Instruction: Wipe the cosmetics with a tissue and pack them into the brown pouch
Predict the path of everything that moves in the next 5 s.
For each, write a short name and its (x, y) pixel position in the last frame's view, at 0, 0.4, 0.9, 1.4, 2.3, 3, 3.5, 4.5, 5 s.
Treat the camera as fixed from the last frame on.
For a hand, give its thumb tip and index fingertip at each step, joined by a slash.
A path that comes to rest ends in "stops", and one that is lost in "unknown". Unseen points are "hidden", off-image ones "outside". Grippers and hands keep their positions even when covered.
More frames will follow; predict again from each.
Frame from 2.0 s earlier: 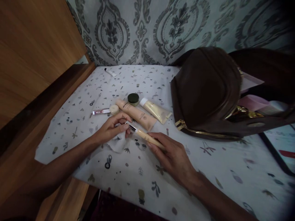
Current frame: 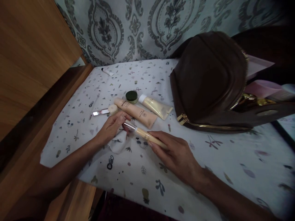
white tissue: (118, 142) (115, 143) (115, 144) (115, 144) (126, 126) (153, 112) (145, 133) (145, 137) (114, 131)
slim beige tube with silver cap: (146, 135) (145, 135) (146, 136) (145, 136) (154, 129) (160, 130) (154, 131) (150, 139) (136, 136)
left hand: (125, 114)/(131, 122) (132, 130)/(134, 115) (131, 123)/(129, 128) (131, 127)/(130, 126) (122, 102)/(125, 107) (168, 108)/(161, 111) (146, 135)/(152, 122) (141, 138)/(145, 138) (116, 130)/(118, 126)
right hand: (152, 140)/(144, 136) (151, 140)/(143, 137) (151, 141)/(144, 136) (148, 141)/(141, 139) (161, 128)/(156, 135) (159, 135)/(154, 128) (156, 140)/(156, 122) (152, 141)/(148, 140) (151, 142)/(146, 141)

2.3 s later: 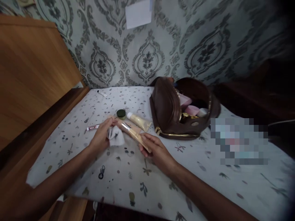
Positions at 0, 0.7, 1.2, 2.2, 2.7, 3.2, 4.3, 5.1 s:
white tissue: (116, 136) (133, 124) (130, 141) (131, 145) (106, 142) (126, 148) (130, 150) (124, 109)
slim beige tube with silver cap: (136, 136) (139, 137) (136, 139) (135, 147) (124, 145) (130, 150) (133, 150) (150, 142)
left hand: (114, 118)/(116, 121) (140, 121)/(140, 123) (131, 142)/(135, 133) (128, 146)/(131, 146) (108, 140)/(110, 138) (124, 148)/(127, 148) (128, 141)/(126, 144) (142, 110)/(131, 115)
right hand: (139, 135)/(138, 142) (138, 140)/(136, 137) (138, 145)/(137, 132) (137, 149)/(133, 148) (136, 149)/(132, 148) (133, 151)/(131, 152) (133, 147)/(134, 153) (158, 153)/(149, 146)

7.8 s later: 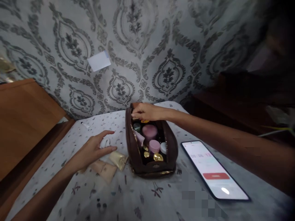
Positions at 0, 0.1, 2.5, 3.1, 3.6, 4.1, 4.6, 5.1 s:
white tissue: (105, 145) (104, 145) hidden hidden (72, 163) (86, 184) (99, 190) (95, 198)
slim white tube with black cap: (85, 125) (85, 125) hidden (83, 123) (91, 157) (105, 193) (110, 195) (107, 195)
left hand: (117, 145)/(114, 134) (114, 147)/(112, 138) (83, 130)/(87, 129) (82, 130)/(83, 126) (77, 165)/(84, 159) (88, 185)/(94, 172) (95, 196)/(98, 195) (88, 205)/(96, 195)
right hand: (132, 116)/(140, 119) (132, 116)/(141, 120) (111, 204)/(115, 217) (97, 198)/(105, 213) (104, 190)/(107, 174) (106, 202)/(104, 196) (111, 203)/(107, 180) (108, 201)/(105, 203)

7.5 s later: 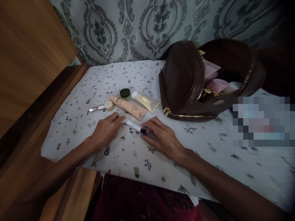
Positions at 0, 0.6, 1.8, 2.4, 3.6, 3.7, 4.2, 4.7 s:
white tissue: hidden (140, 127) (124, 115) (123, 109) (138, 126) (138, 126) (127, 119) (143, 101)
slim white tube with black cap: (134, 126) (136, 125) (138, 121) (140, 118) (157, 116) (158, 117) (149, 121) (230, 83)
left hand: (121, 122)/(123, 118) (133, 131)/(140, 124) (124, 118)/(127, 112) (123, 114)/(127, 106) (146, 123)/(147, 121) (145, 123)/(146, 122) (137, 108)/(131, 117) (158, 83)/(149, 93)
right hand: (144, 133)/(140, 127) (147, 131)/(143, 130) (149, 128)/(144, 126) (151, 122)/(147, 123) (153, 121)/(152, 121) (155, 118)/(153, 120) (156, 122)/(150, 117) (273, 83)/(235, 77)

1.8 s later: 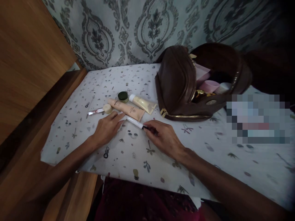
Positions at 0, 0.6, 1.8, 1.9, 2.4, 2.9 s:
white tissue: (122, 118) (121, 112) (135, 128) (135, 128) (124, 121) (139, 103)
slim white tube with black cap: (136, 123) (138, 120) (153, 117) (154, 118) (145, 123) (213, 85)
left hand: (122, 121)/(125, 114) (121, 117)/(124, 109) (143, 125)/(144, 122) (142, 124)/(143, 123) (133, 111)/(128, 119) (151, 86)/(145, 96)
right hand: (146, 129)/(142, 128) (148, 124)/(144, 124) (149, 122)/(149, 122) (150, 120)/(150, 122) (152, 123)/(146, 119) (247, 85)/(218, 80)

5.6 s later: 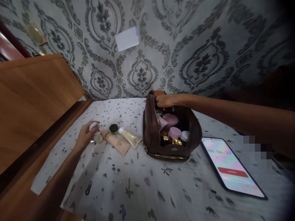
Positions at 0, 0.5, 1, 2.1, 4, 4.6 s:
white tissue: (94, 128) (82, 136) (88, 142) (112, 168) (121, 157) (130, 144)
small round cream jar: (99, 138) (99, 138) (99, 138) (122, 158) (130, 159) (130, 165)
left hand: (100, 127)/(100, 124) (86, 135)/(89, 131) (88, 143)/(92, 138) (117, 164)/(121, 153) (124, 165)/(127, 152) (132, 130)/(140, 127)

